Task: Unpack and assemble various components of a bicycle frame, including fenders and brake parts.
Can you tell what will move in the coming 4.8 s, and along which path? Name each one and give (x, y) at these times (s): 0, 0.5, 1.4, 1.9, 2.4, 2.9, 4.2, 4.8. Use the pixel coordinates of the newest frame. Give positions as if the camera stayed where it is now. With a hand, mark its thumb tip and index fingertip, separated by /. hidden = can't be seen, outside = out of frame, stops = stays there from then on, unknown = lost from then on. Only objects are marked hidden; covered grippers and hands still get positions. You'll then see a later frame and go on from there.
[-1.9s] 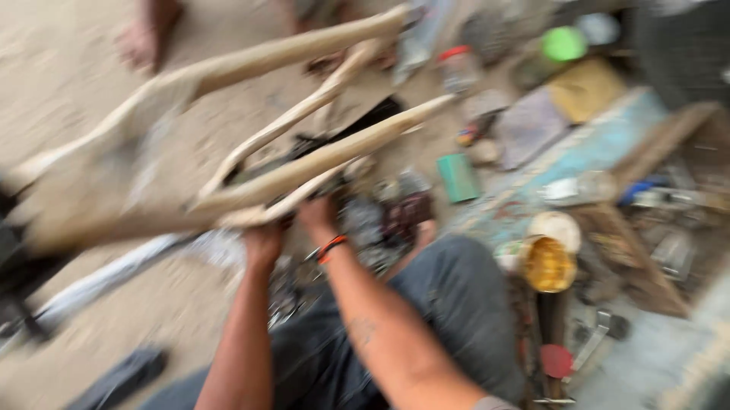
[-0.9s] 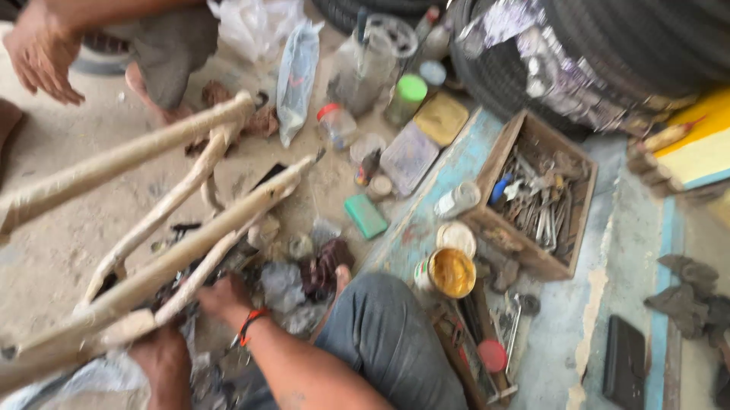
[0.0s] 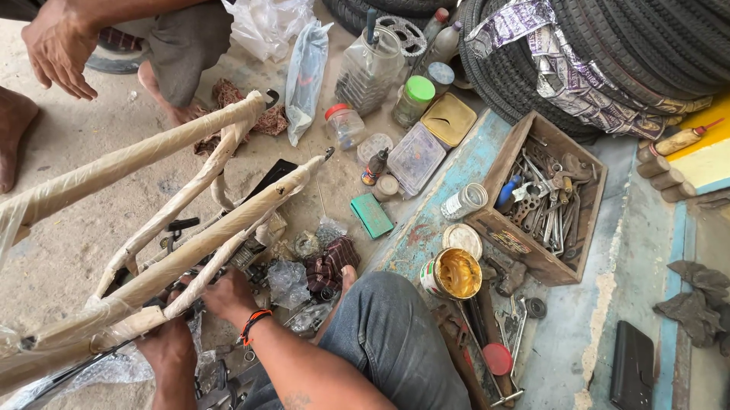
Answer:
black brake caliper: (177, 260) (185, 262) (200, 266) (195, 270) (203, 265) (195, 265) (177, 272) (180, 253)
left hand: (176, 297)/(163, 291) (170, 295)/(166, 278) (204, 293)/(188, 279) (187, 294)/(188, 279) (198, 287)/(204, 271) (120, 348)/(182, 277) (175, 285)/(177, 275) (177, 262)/(183, 256)
right hand: (185, 282)/(198, 275) (201, 269)/(205, 265) (213, 261)/(209, 255) (192, 265)/(196, 257) (190, 268)/(194, 256) (193, 269)/(191, 257) (197, 282)/(193, 260) (269, 288)/(265, 285)

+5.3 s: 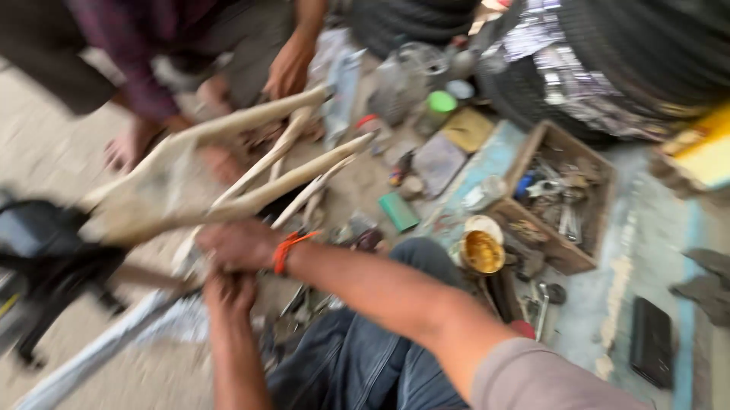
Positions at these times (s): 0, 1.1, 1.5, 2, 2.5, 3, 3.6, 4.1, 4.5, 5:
left hand: (222, 249)/(225, 237) (177, 263)/(199, 240) (175, 263)/(200, 238) (172, 264)/(198, 240) (186, 259)/(197, 239) (164, 268)/(199, 245) (164, 265)/(201, 241) (162, 268)/(190, 243) (160, 265)/(186, 245) (167, 263)/(197, 240)
right hand: (217, 253)/(212, 248) (194, 262)/(199, 253) (190, 263)/(190, 249) (196, 261)/(196, 252) (177, 275)/(185, 259) (178, 273)/(176, 251) (173, 271)/(168, 252) (169, 277)/(167, 255) (169, 273)/(169, 249) (177, 257)/(176, 232)

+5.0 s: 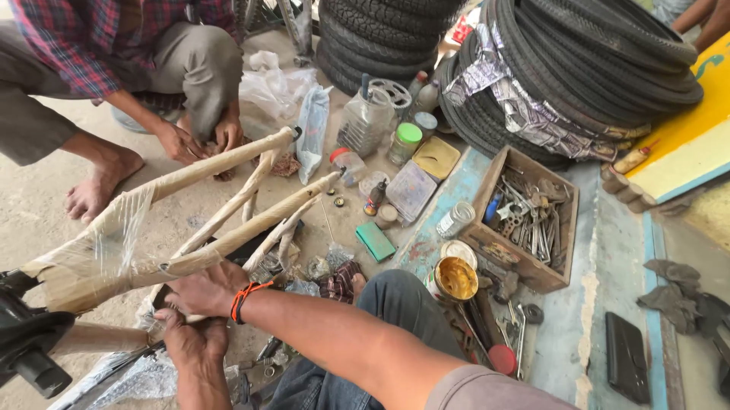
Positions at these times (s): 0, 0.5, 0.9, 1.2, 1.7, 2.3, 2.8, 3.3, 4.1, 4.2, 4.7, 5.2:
left hand: (152, 307)/(183, 280) (150, 306)/(182, 277) (148, 305)/(181, 277) (149, 310)/(180, 281) (152, 307)/(180, 284) (147, 308)/(178, 280) (145, 309)/(181, 282) (152, 314)/(167, 294) unknown
right hand: (164, 300)/(162, 274) (162, 309)/(155, 282) (165, 309)/(165, 288) (172, 309)/(161, 292) (167, 307)/(158, 281) (175, 304)/(171, 290) (171, 303)/(170, 286) (348, 377)/(332, 365) (496, 308)/(493, 311) (493, 304)/(493, 303) (486, 307)/(489, 304) (477, 298)/(488, 299)

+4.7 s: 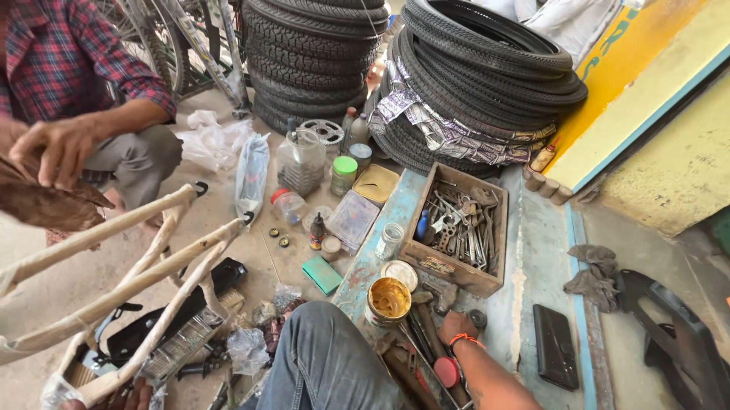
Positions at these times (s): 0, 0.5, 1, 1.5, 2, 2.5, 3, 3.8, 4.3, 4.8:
small silver wrench: hidden hidden (469, 271) (212, 384) outside (106, 388) (71, 409) outside (107, 391) (112, 384)
black brake caliper: hidden (99, 363) (101, 358) (111, 365) (118, 360) (148, 372) hidden hidden hidden hidden
right hand: (446, 327)/(450, 323) (441, 318)/(453, 317) (461, 269)/(473, 267) (242, 366)/(234, 377) (190, 388)/(196, 397) (160, 362)/(166, 372) (117, 382)/(102, 401) (103, 409)/outside (153, 375)/(156, 386) (167, 365)/(174, 378)

